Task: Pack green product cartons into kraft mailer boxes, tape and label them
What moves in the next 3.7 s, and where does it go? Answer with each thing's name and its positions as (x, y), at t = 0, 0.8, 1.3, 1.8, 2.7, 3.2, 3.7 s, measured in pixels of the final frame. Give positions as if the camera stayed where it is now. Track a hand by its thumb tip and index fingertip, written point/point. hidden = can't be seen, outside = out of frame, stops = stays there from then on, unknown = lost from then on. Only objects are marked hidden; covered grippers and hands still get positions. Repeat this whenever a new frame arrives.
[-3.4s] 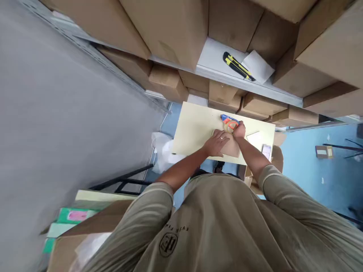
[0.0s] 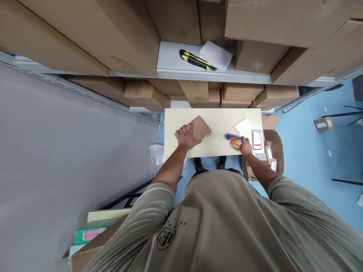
small kraft mailer box: (195, 131) (204, 134) (204, 136) (200, 138) (201, 142) stops
blue and orange tape dispenser: (235, 141) (227, 146) (232, 147) (236, 153) (230, 148) (230, 146) hidden
left hand: (201, 141)/(192, 123) (209, 143)/(201, 125) (197, 144)/(214, 141) (197, 148)/(208, 129) (205, 154)/(208, 132) (206, 155)/(209, 133) (207, 156)/(211, 134)
right hand: (242, 146)/(240, 139) (234, 151)/(232, 142) (239, 153)/(237, 144) (242, 157)/(241, 150) (235, 146)/(231, 142) (236, 146)/(230, 140) unknown

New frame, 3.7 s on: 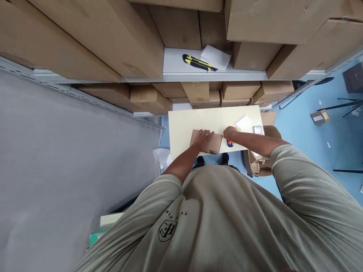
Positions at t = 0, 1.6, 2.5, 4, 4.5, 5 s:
small kraft mailer box: (206, 141) (201, 137) (206, 137) (217, 128) (216, 130) (207, 134)
left hand: (211, 152)/(214, 131) (210, 145)/(204, 125) (211, 147)/(205, 125) (215, 122)/(204, 105) (217, 128)/(212, 117) (212, 134)/(201, 122)

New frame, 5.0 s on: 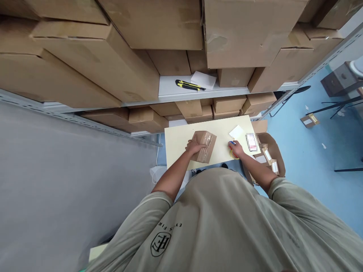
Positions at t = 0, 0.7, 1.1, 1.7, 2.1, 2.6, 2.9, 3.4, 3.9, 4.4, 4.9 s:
white shipping label: (237, 132) (233, 133) (233, 135) (226, 131) (220, 139) (215, 140) (216, 133) (230, 133) (233, 128) (232, 129) (217, 123)
left hand: (207, 146)/(195, 136) (208, 159)/(206, 145) (212, 163)/(203, 152) (217, 143)/(207, 128) (219, 141)/(217, 138) (213, 134)/(211, 135) (215, 128)/(211, 128) (229, 127)/(221, 118) (234, 140)/(233, 134) (230, 130)/(229, 133) (213, 118)/(210, 124)
right hand: (229, 142)/(231, 142) (237, 137)/(230, 130) (235, 139)/(231, 131) (220, 136)/(226, 129) (214, 144)/(222, 136) (216, 147)/(218, 142) (231, 143)/(231, 140) (231, 134)/(226, 128) (241, 122)/(228, 125) (235, 125)/(226, 126) (233, 129)/(231, 130)

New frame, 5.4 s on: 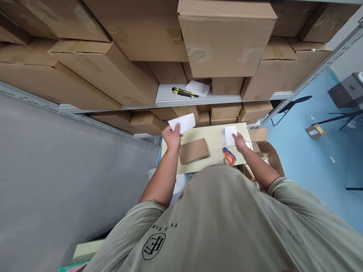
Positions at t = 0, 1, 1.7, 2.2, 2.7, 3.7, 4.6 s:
white shipping label: (182, 123) (181, 143) (202, 132) (208, 137) (206, 139) (209, 133) (205, 138)
white shipping label: (230, 136) (224, 134) hidden hidden hidden hidden (213, 131)
left hand: (179, 121)/(179, 126) (179, 145)/(177, 148) (183, 130)/(188, 134) (189, 132)/(190, 135) (189, 137)/(186, 139) (191, 132)/(188, 132) (190, 131)/(188, 130)
right hand: (230, 133)/(232, 134) (222, 134)/(225, 131) (205, 129)/(207, 127) (211, 134)/(215, 133) (209, 136)/(214, 133) (213, 132)/(220, 132) (214, 141)/(217, 140)

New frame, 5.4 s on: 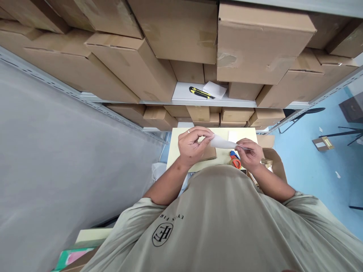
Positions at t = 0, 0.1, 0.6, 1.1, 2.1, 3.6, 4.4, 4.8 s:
white shipping label: (224, 143) (224, 143) (216, 151) (210, 154) (242, 132) (203, 165) (241, 157) (232, 150)
left hand: (215, 135)/(211, 138) (214, 136)/(211, 138) (213, 141)/(210, 140) (214, 143)/(217, 144) (193, 131)/(193, 131) outside (203, 162)/(200, 142) (204, 153)/(207, 145)
right hand: (235, 147)/(236, 147) (235, 148)/(236, 148) (234, 153)/(215, 148) (216, 139)/(216, 141) (252, 128)/(254, 134) (214, 153)/(216, 153) (247, 156)/(243, 150) (240, 153)/(236, 145)

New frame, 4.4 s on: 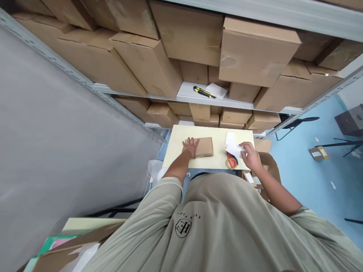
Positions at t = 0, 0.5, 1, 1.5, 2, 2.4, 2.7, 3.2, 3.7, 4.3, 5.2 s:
small kraft mailer box: (200, 147) (207, 149) stops
white shipping label: (235, 150) (228, 144) (211, 146) (207, 149) stops
left hand: (200, 158)/(198, 139) (202, 149)/(205, 143) (199, 146)/(198, 143) (203, 147)/(199, 150) (201, 150)/(201, 150) (200, 151)/(201, 151) (201, 151)/(199, 148) (199, 151)/(196, 147) (200, 151)/(195, 144) (207, 160)/(204, 146) (202, 161)/(201, 143)
right hand: (242, 151)/(238, 146) (235, 148)/(232, 141) (218, 146)/(213, 137) (214, 147)/(211, 138) (216, 146)/(212, 139) (225, 148)/(225, 145) (247, 160)/(248, 157) (244, 157)/(246, 154) (255, 154)/(256, 153) (205, 162)/(204, 149) (208, 158)/(208, 145)

